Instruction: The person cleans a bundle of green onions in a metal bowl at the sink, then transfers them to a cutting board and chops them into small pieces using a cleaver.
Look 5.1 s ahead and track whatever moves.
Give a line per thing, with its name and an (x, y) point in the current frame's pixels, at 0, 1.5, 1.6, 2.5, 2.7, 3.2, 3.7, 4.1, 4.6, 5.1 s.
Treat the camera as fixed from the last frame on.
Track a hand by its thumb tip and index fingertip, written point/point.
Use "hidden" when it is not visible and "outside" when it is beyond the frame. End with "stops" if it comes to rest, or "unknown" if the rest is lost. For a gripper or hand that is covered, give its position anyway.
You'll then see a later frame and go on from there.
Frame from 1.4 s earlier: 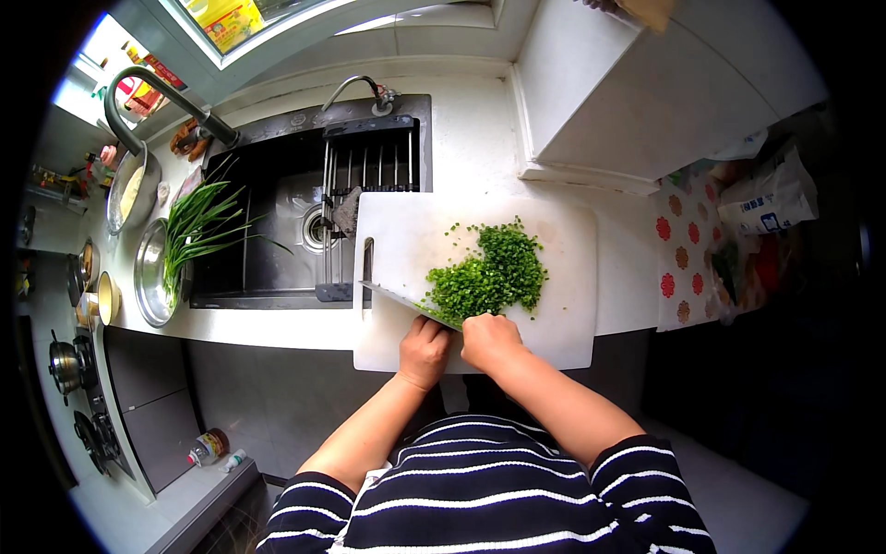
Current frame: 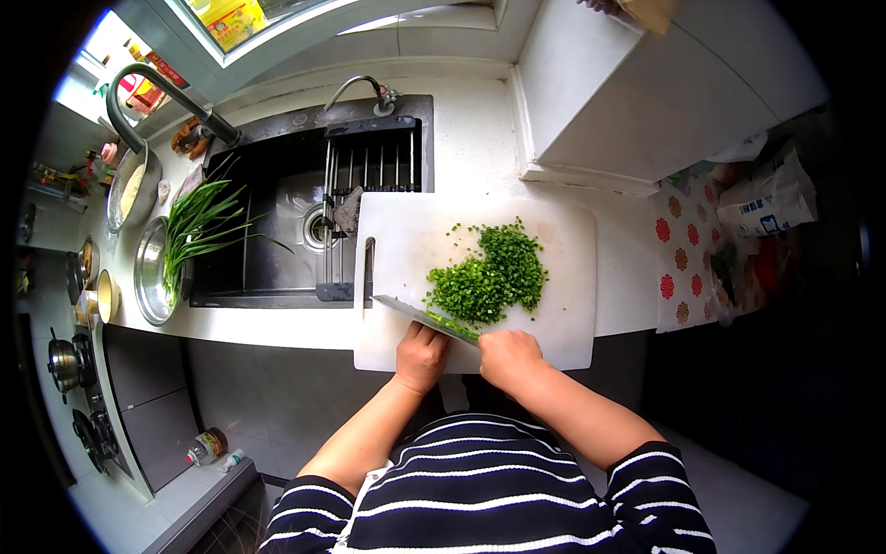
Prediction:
steel cleaver: (426, 319) (421, 296) (421, 299) (418, 295) (420, 313) (416, 316) (418, 311) (427, 323) (412, 303) (426, 327)
right hand: (491, 359)/(490, 355) (474, 339)/(474, 337) (477, 342)/(476, 340) (470, 335)/(471, 336) (487, 350)/(485, 350) (479, 357)/(480, 352) (478, 344)/(479, 345) (493, 359)/(492, 355) (469, 340)/(471, 339) (491, 362)/(490, 359)

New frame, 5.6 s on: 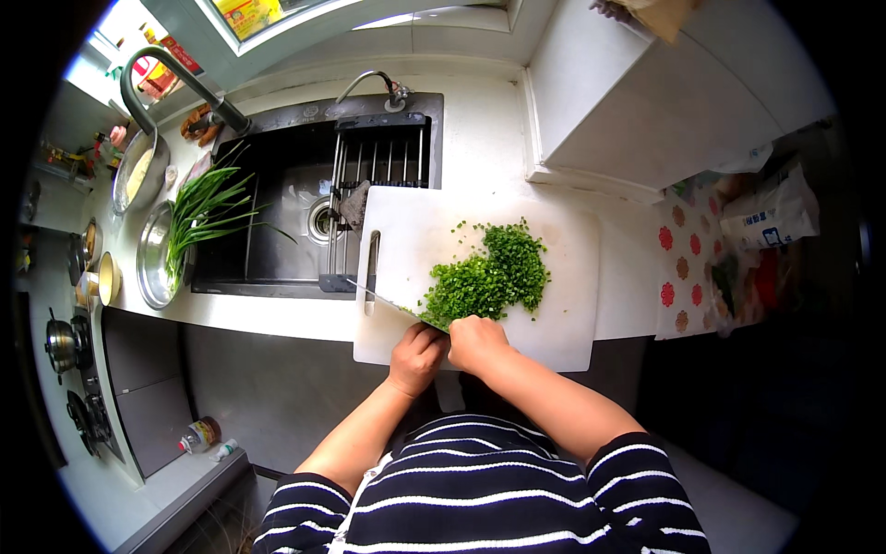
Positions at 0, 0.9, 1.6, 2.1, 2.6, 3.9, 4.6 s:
steel cleaver: (399, 307) (440, 315) (429, 292) (435, 317) (418, 295) (428, 304) (420, 313)
right hand: (463, 347)/(462, 343) (504, 356)/(502, 353) (483, 337)/(482, 338) (497, 358)/(497, 355) (473, 332)/(473, 331) (485, 346)/(485, 346) (485, 354)/(484, 350)

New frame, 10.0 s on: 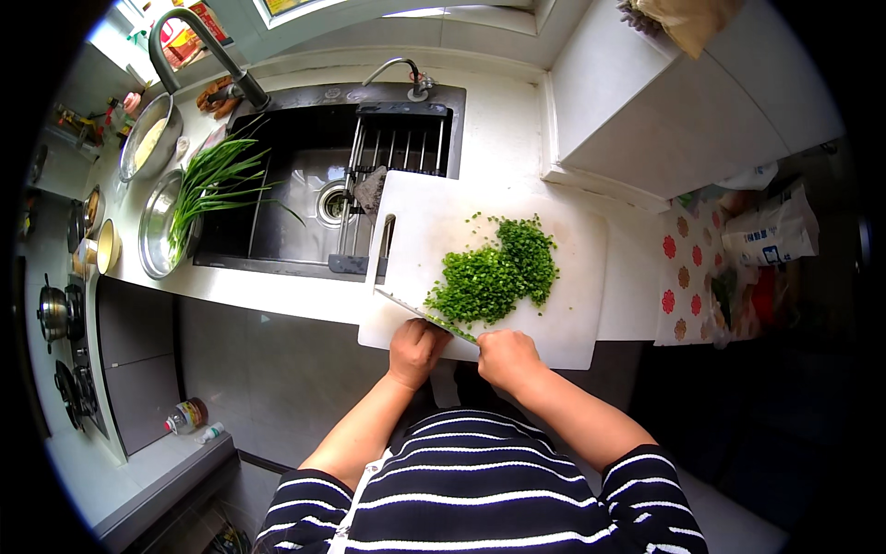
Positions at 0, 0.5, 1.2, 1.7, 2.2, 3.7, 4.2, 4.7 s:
steel cleaver: (426, 316) (414, 312) (435, 309) (410, 294) (431, 309) (417, 285) (418, 309) (434, 281)
right hand: (488, 353)/(486, 352) (473, 351)/(472, 350) (493, 346)/(490, 346) (468, 333)/(468, 334) (488, 350)/(485, 347) (467, 328)/(468, 329) (473, 353)/(473, 353) (480, 329)/(479, 329)

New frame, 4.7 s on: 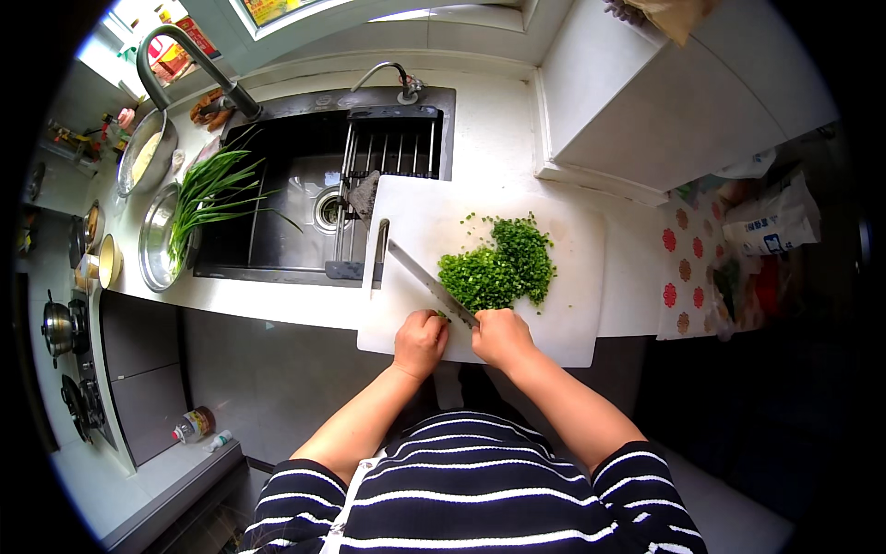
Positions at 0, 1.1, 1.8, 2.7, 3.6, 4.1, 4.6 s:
steel cleaver: (432, 284) (423, 301) (425, 298) (426, 291) (420, 294) (429, 279) (423, 280)

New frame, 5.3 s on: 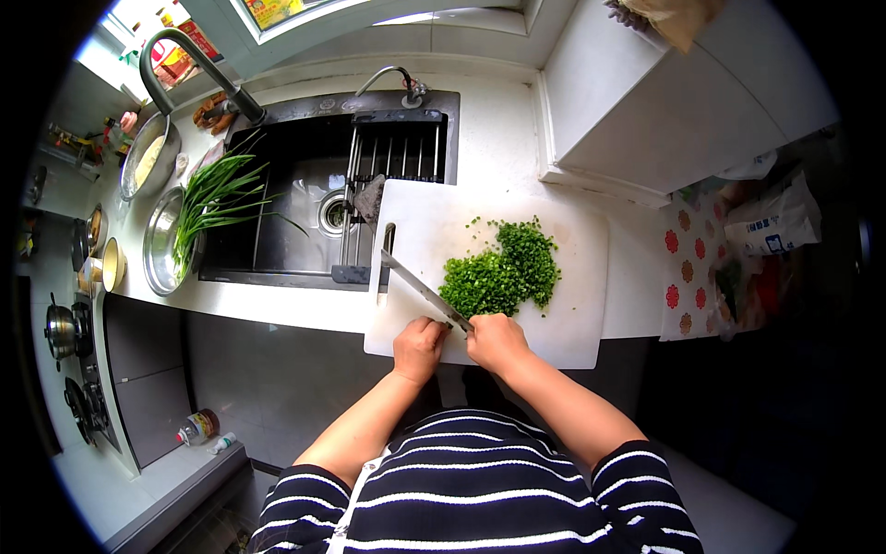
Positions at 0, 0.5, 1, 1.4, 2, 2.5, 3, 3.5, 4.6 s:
steel cleaver: (425, 289) (419, 294) (414, 295) (411, 302) (407, 296) (415, 301) (431, 279) (423, 292) (417, 292)

